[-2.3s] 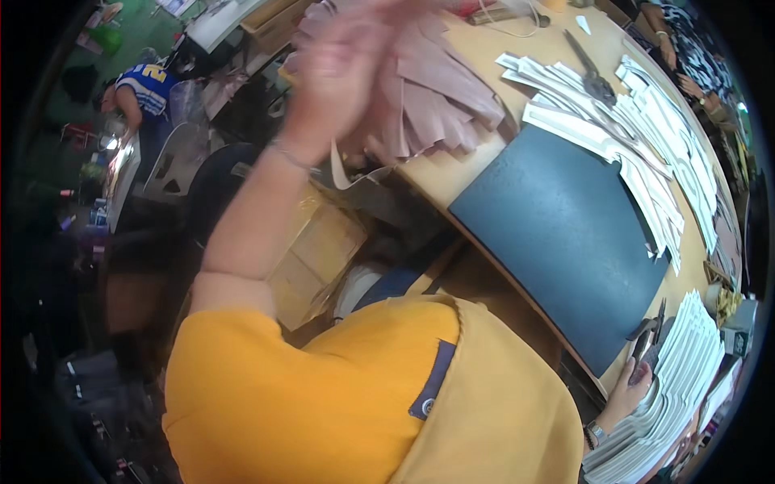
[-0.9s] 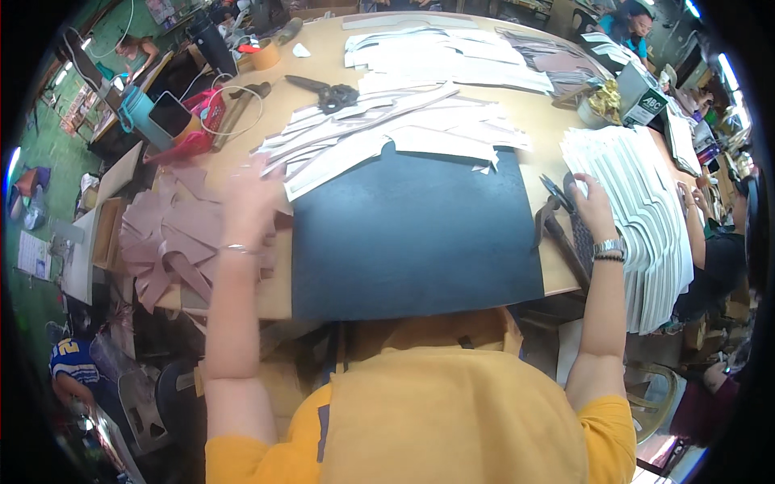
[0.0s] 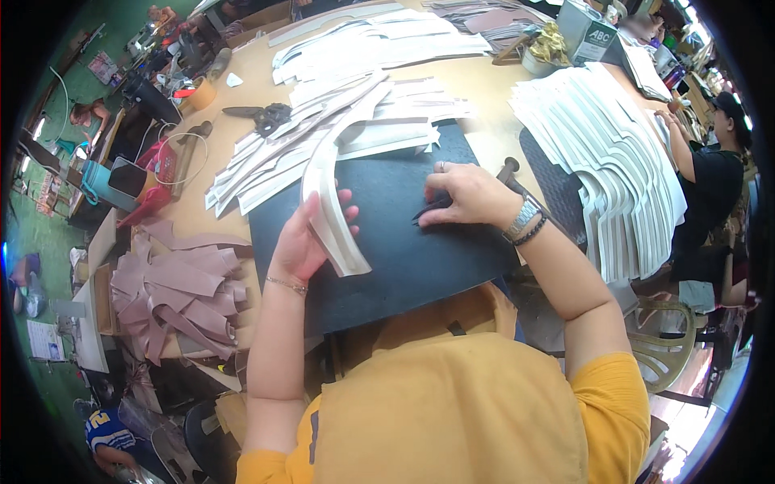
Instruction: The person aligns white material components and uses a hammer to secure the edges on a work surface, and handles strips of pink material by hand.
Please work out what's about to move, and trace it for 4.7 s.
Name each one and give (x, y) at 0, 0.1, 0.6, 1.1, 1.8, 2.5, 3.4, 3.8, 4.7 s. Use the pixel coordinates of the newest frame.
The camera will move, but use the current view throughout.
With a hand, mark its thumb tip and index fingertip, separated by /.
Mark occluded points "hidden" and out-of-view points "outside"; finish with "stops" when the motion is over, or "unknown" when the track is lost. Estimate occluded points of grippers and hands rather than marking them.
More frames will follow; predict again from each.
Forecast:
curved pink strip with white backing: (322, 157) (322, 157) (319, 23) (290, 120) (323, 197) (332, 200) (325, 255) (373, 274) (388, 276)
small black thread snips: (434, 208) (432, 210) (416, 165) (447, 152) (410, 246) (400, 251) (423, 270) (394, 252) (398, 235)
left hand: (316, 196)/(331, 181) (314, 179)/(332, 174) (325, 49)/(331, 37) (314, 174)/(306, 149) (356, 260)/(348, 234) (372, 264)/(360, 234) (286, 223)/(315, 201) (365, 262)/(340, 218) (385, 267)/(366, 228)
right hand: (426, 227)/(435, 192) (426, 228)/(436, 194) (417, 170)/(415, 158) (439, 162)/(438, 138) (421, 242)/(394, 258) (406, 247)/(401, 276) (406, 286)/(405, 285) (399, 246)/(391, 273) (402, 228)/(383, 250)

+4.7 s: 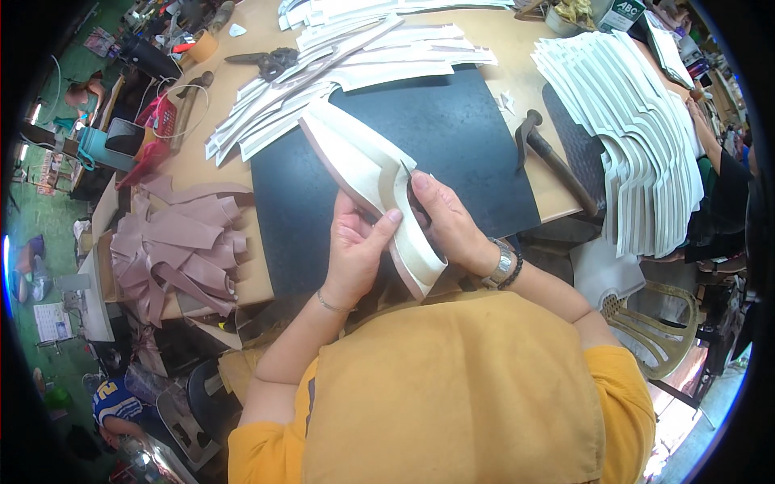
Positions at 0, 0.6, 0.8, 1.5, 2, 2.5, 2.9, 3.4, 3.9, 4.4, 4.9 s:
curved pink strip with white backing: (400, 224) (414, 229) (416, 230) (337, 106) (350, 135) (364, 163) (363, 165) (378, 166) (383, 165) (382, 171) (398, 173)
small black thread snips: (413, 179) (425, 171) (428, 173) (481, 113) (445, 166) (394, 213) (404, 210) (400, 209) (403, 207) (420, 210) (438, 170)
left hand: (397, 214)/(378, 171) (410, 217)/(392, 175) (407, 218)/(389, 174) (329, 150)/(339, 120) (345, 177)/(339, 142) (350, 192)/(343, 157) (353, 195)/(347, 161) (364, 198)/(358, 164) (371, 201)/(363, 167) (372, 202)/(364, 169) (388, 174)/(394, 145)
right hand: (417, 172)/(396, 195) (434, 160)/(396, 171) (440, 159)/(412, 179) (482, 122)/(479, 109) (444, 152)/(432, 163) (398, 206)/(402, 233) (405, 203)/(412, 233) (407, 206)/(413, 233) (411, 205)/(413, 230) (419, 203)/(419, 222) (422, 180)/(415, 169)

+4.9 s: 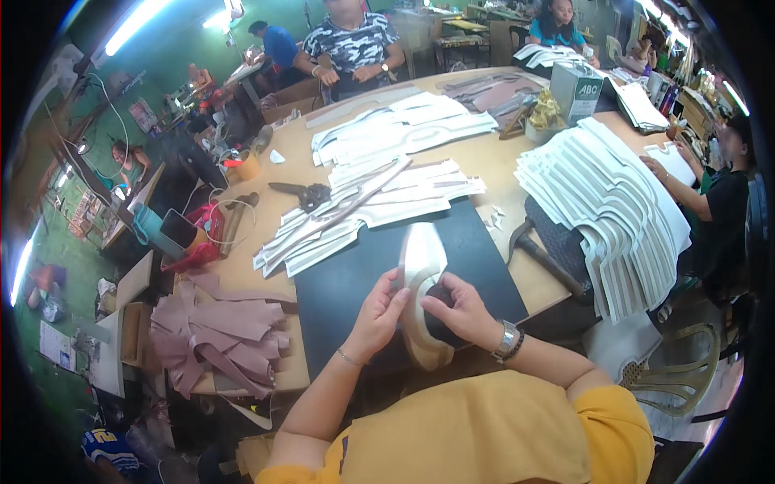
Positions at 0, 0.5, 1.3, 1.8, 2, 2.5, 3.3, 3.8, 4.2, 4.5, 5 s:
curved pink strip with white backing: (412, 293) (394, 307) (397, 312) (400, 311) (401, 309) (402, 311) (414, 314) (419, 315) (422, 318) (420, 320) (412, 326)
small black thread snips: (440, 288) (442, 287) (431, 284) (427, 287) (428, 288) (430, 283) (508, 199) stops
dark cobbler's hammer: (545, 259) (545, 259) (545, 259) (545, 259) (545, 259) (545, 259) hidden hidden hidden (541, 234) (479, 258)
left hand: (404, 294)/(408, 272) (393, 279)/(393, 254) (398, 282)/(401, 258) (400, 282)/(402, 259) (400, 281)/(401, 259) (396, 277)/(395, 255) (436, 318)/(434, 300) (454, 271)/(452, 261) (447, 275)/(450, 267) (438, 280)/(443, 273) (427, 288)/(429, 284)
right hand: (429, 297)/(423, 289) (443, 281)/(440, 302) (433, 281)/(438, 304) (428, 284)/(434, 306) (425, 284)/(433, 306) (431, 282)/(434, 302) (485, 252)/(471, 240) (482, 252)/(471, 248) (510, 242)/(498, 223) (546, 250)/(552, 237) (494, 275)/(499, 265)

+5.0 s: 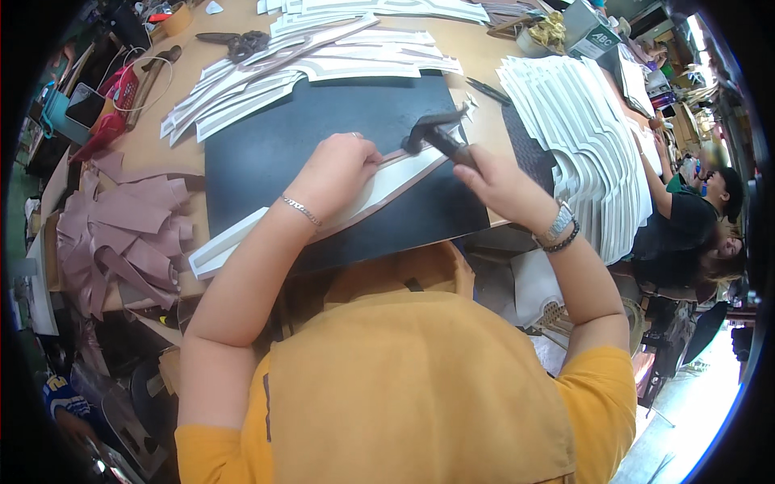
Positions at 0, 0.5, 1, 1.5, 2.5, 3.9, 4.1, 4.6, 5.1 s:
curved pink strip with white backing: (345, 212) (341, 213) (345, 205) (350, 195) (345, 199) (359, 200) (373, 195) (372, 196) (380, 183)
dark cobbler's hammer: (448, 143) (427, 149) (423, 159) (424, 161) (412, 153) (419, 164) (416, 164) (415, 169) (425, 170)
left hand: (371, 166)/(374, 162) (355, 217)/(345, 190) (364, 213)/(341, 194) (368, 180)/(357, 172) (370, 188)/(365, 184) (363, 204)/(362, 198) (371, 195)/(371, 188) (368, 204)/(363, 200) (372, 199)/(362, 196)
right hand: (460, 168)/(466, 159) (441, 171)/(450, 160) (435, 186)/(447, 181) (436, 187)/(446, 177) (425, 179)/(440, 171) (431, 187)/(442, 173) (429, 188)/(442, 176) (432, 194)/(445, 179) (436, 194)/(447, 181)

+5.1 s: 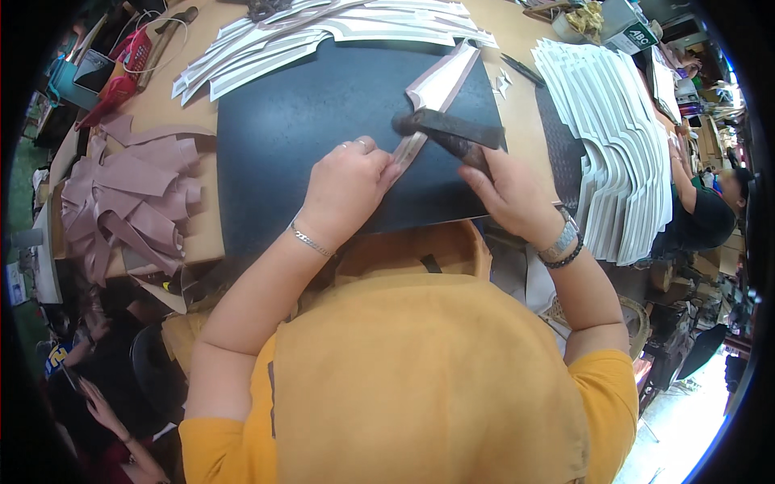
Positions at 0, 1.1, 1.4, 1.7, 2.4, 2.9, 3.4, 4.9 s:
dark cobbler's hammer: (458, 142) (461, 147) (452, 162) (449, 161) (443, 171) (442, 168) (417, 149) (378, 165)
left hand: (396, 167)/(386, 163) (388, 172)/(384, 164) (379, 173)/(371, 162) (371, 175)/(365, 163) (362, 175)/(362, 170) (356, 197)/(354, 179) (350, 187)/(334, 162) (316, 209)/(321, 189)
right hand: (465, 168)/(477, 155) (462, 179)/(476, 165) (460, 190)/(476, 180) (461, 189)/(477, 180) (453, 197)/(470, 188) (450, 197)/(461, 182) (425, 178)/(437, 161) (393, 190)/(410, 172)

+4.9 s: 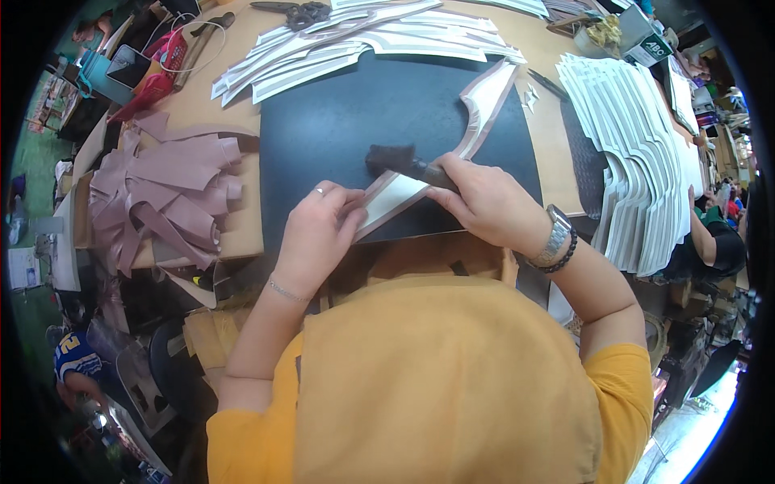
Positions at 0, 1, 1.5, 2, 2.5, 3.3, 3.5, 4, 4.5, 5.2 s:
curved pink strip with white backing: (442, 167) (407, 166) (345, 110) (130, 151) (130, 152) hidden hidden hidden hidden hidden
folded pink strip with white backing: (344, 30) (344, 30) (344, 30) (344, 30) (349, 28) (127, 158) (131, 163) stops
dark cobbler's hammer: (421, 171) (478, 146) (588, 167) stops
large black scissors: (297, 12) (297, 12) (297, 12) (297, 12) (297, 12) (297, 12) (297, 12) (297, 12) (295, 13) (281, 11)
left hand: (356, 212)/(362, 192) (271, 210)/(269, 200) (333, 134)/(332, 108) (139, 168)/(116, 162) (334, 43)/(326, 36) (127, 183)/(119, 177) (141, 179)/(127, 171) (195, 101)/(171, 87) (327, 20)/(323, 11) (299, 22)/(311, 12)
right hand: (432, 196)/(447, 180) (491, 176)/(498, 158) (535, 156)/(540, 136) (477, 160)/(478, 142) (471, 161)/(474, 145) (472, 159)/(475, 143) (472, 159)/(475, 143) (477, 160)/(477, 142) (475, 165)/(477, 147) (475, 167)/(477, 148)

